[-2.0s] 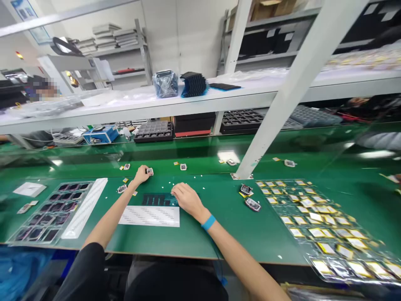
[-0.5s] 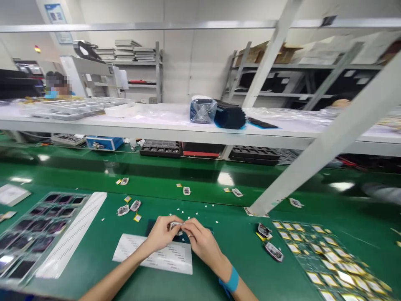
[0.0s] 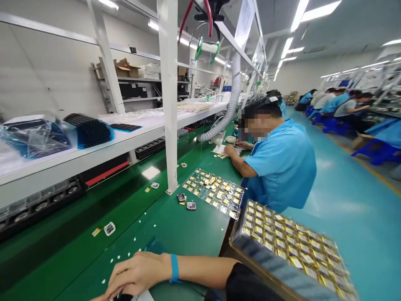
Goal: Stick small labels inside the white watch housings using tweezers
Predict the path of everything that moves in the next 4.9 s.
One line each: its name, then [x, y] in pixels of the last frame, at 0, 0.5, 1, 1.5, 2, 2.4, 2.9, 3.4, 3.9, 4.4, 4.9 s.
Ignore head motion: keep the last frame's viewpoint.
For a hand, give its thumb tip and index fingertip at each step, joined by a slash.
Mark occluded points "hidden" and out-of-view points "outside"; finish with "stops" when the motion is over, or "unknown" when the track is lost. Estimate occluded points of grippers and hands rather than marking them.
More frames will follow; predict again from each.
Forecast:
metal tweezers: hidden hidden [119, 283] [125, 288] [135, 298] [133, 296] outside [130, 269] [129, 270] [144, 265] [148, 273]
right hand: [114, 288]/[106, 293] [117, 298]/outside [114, 289]/[106, 293] [119, 291]/outside [127, 283]/[112, 297] [127, 283]/[110, 297] [126, 292]/[113, 299] outside/[119, 298] [108, 299]/[117, 295] [136, 257]/[143, 280] [141, 277]/[144, 285]

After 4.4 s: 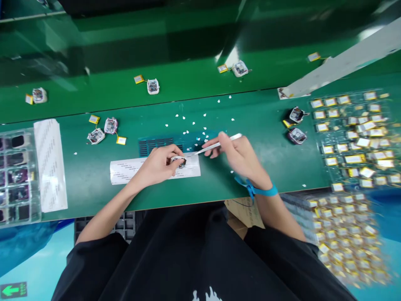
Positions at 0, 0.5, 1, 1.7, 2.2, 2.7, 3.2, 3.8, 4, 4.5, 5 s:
metal tweezers: [217, 145] [212, 152] [212, 152] [212, 151] [213, 152] [222, 147] [222, 149] [223, 149] [223, 150] [242, 156] [203, 143]
white watch housing with battery: [179, 161] [180, 159] [179, 158] [180, 158] [180, 157] [181, 157] [188, 161] [189, 162] [188, 163] [181, 157] [175, 154]
left hand: [184, 161]/[184, 160] [184, 159]/[181, 158] [184, 158]/[181, 157] [185, 158]/[186, 158] [185, 157]/[186, 156] [187, 158]/[187, 154] [195, 174]/[198, 155] [195, 174]/[199, 155] [195, 174]/[199, 155] [181, 154]/[190, 148] [174, 154]/[180, 152]
right hand: [217, 133]/[206, 152] [207, 150]/[201, 155] [208, 148]/[202, 152] [208, 148]/[202, 154] [207, 149]/[202, 157] [218, 145]/[209, 149] [211, 146]/[203, 152] [212, 146]/[202, 153] [212, 147]/[203, 153] [223, 151]/[211, 147] [196, 145]/[188, 146]

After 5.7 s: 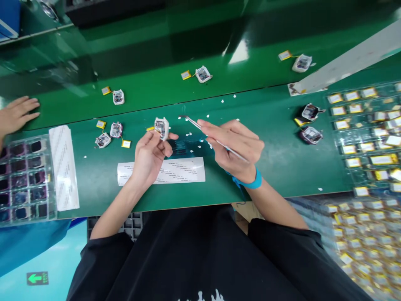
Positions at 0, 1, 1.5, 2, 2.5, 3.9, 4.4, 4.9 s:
metal tweezers: [216, 139] [198, 164] [195, 159] [205, 155] [206, 150] [222, 147] [203, 157] [206, 156]
white watch housing with battery: [162, 128] [163, 134] [166, 131] [168, 130] [98, 99] stops
white watch housing with battery: [118, 97] [118, 97] [118, 97] [118, 97] [99, 99] [178, 141] [180, 151] [181, 154]
left hand: [161, 132]/[165, 136] [167, 141]/[159, 146] [172, 138]/[166, 135] [173, 134]/[164, 127] [103, 95]/[97, 95] [182, 144]/[188, 131] [188, 151]/[193, 146] [188, 155]/[193, 153]
right hand: [206, 137]/[199, 128] [188, 159]/[182, 161] [191, 159]/[178, 155] [195, 154]/[189, 142] [197, 149]/[193, 138] [215, 147]/[203, 141] [196, 154]/[185, 148] [193, 151]/[189, 150]

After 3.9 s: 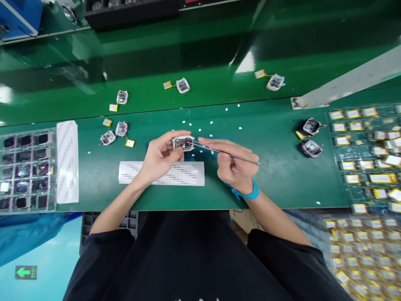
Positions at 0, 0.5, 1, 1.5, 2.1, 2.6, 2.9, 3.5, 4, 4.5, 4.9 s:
metal tweezers: [224, 153] [205, 161] [208, 160] [193, 160] [202, 161] [204, 164] [200, 168] [208, 153] [220, 149] [227, 172] [221, 171]
white watch housing with battery: [184, 143] [184, 153] [185, 156] [186, 158] [188, 158] [188, 156] [190, 154] [194, 156] [198, 165] [190, 169] [190, 170]
left hand: [185, 147]/[192, 135] [190, 154]/[195, 150] [191, 158]/[195, 157] [192, 160]/[191, 160] [189, 158]/[190, 158] [188, 154]/[183, 149] [189, 154]/[184, 151] [191, 154]/[185, 154] [194, 165]/[191, 163] [187, 173]/[190, 173] [187, 173]/[190, 172]
right hand: [217, 153]/[206, 146] [199, 158]/[189, 151] [196, 154]/[192, 154] [201, 154]/[189, 150] [204, 147]/[190, 140] [203, 150]/[190, 149] [200, 154]/[187, 148] [191, 151]/[189, 151] [219, 140]/[208, 158] [217, 168]/[211, 172] [207, 169]/[204, 170]

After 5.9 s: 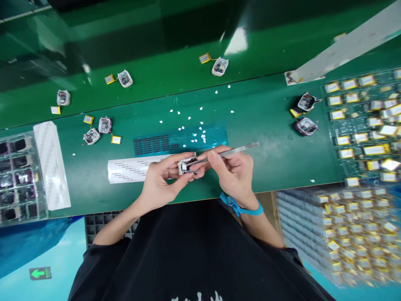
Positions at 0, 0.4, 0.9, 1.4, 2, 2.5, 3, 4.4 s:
metal tweezers: [224, 154] [223, 156] [232, 148] [199, 142] [197, 146] [204, 140] [187, 163] [191, 164]
white watch housing with battery: [187, 166] [186, 166] [172, 161] [168, 154] [170, 156] [146, 125] [148, 132] [145, 132]
left hand: [193, 175]/[195, 156] [192, 174]/[193, 156] [171, 163]/[175, 154] [169, 157]/[175, 153] [170, 156]/[176, 155] [149, 125]/[152, 129] [156, 135]/[149, 139] [161, 135]/[157, 137]
right hand: [207, 153]/[196, 159] [205, 154]/[197, 162] [208, 148]/[196, 151] [188, 144]/[181, 147] [188, 142]/[178, 140] [187, 134]/[174, 129] [175, 153]/[164, 155] [178, 157]/[162, 154]

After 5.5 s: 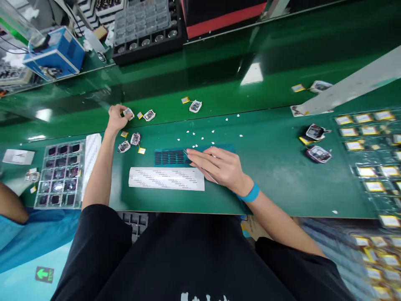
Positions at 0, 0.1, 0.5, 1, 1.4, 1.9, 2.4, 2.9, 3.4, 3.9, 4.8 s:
metal tweezers: [204, 168] [204, 167] [209, 155] [202, 163] [203, 159] [204, 157] [206, 158] [207, 155] [198, 169] [208, 156] [229, 177]
white watch housing with battery: [128, 114] [127, 115] [182, 146] [179, 155] [179, 156] [179, 155] [182, 157] [182, 156] [184, 157] [185, 156] [187, 179]
left hand: [131, 105]/[127, 108] [134, 107]/[126, 110] [186, 144]/[185, 140] [186, 156]/[189, 151] [189, 154]/[187, 153] [187, 155]/[190, 153] [192, 158]/[193, 155] [192, 156]/[192, 155] [189, 159]/[186, 154] [189, 158]/[187, 159] [187, 183]/[195, 181]
right hand: [192, 162]/[187, 158] [193, 164]/[188, 159] [200, 153]/[196, 150] [196, 157]/[188, 156] [193, 156]/[190, 154] [191, 156]/[189, 156] [198, 153]/[190, 154] [205, 148]/[194, 141] [202, 157]/[189, 155] [193, 153]/[190, 157] [232, 168]/[216, 178]

